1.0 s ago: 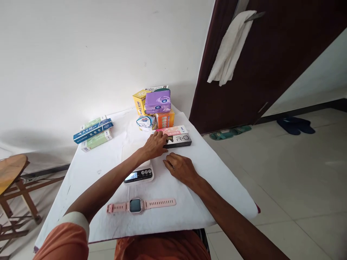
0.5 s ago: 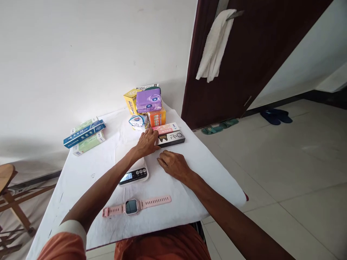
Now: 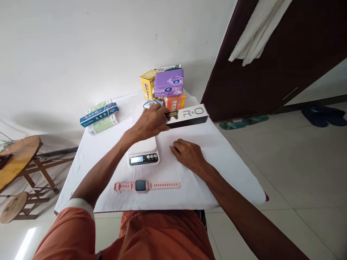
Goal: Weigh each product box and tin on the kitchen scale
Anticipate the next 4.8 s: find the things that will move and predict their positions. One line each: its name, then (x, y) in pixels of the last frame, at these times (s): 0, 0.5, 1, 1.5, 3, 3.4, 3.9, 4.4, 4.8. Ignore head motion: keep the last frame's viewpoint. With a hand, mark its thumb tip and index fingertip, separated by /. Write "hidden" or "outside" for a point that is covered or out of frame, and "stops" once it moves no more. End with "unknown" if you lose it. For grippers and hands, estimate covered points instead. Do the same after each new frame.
black and white R&O box: (185, 116) (145, 140) (144, 140) (101, 119) (98, 122) stops
long pink and white box: (180, 119) (180, 119) (180, 119) (180, 119) (194, 116) (142, 134) (138, 141) (137, 142) (140, 142)
left hand: (166, 128)/(168, 116) (133, 148)/(135, 136) (136, 150)/(136, 139) (98, 126)/(97, 119) (181, 125)/(179, 115) (136, 142)/(135, 133) (133, 146)/(131, 134) (127, 143)/(124, 131) (138, 149)/(138, 136)
right hand: (172, 145)/(175, 151) (172, 146)/(178, 153) (170, 147)/(178, 154) (171, 147)/(179, 153) (174, 144)/(175, 149) (173, 144)/(175, 150) (173, 146)/(178, 152) (169, 135)/(175, 140) (167, 138)/(171, 141)

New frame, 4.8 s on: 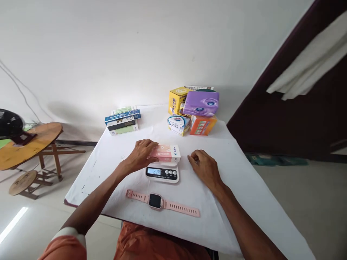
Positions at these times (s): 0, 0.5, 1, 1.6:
long pink and white box: (162, 153) (124, 119) stops
left hand: (158, 160)/(160, 147) (121, 124)/(121, 117) (127, 121)/(125, 110) (223, 104)/(203, 86)

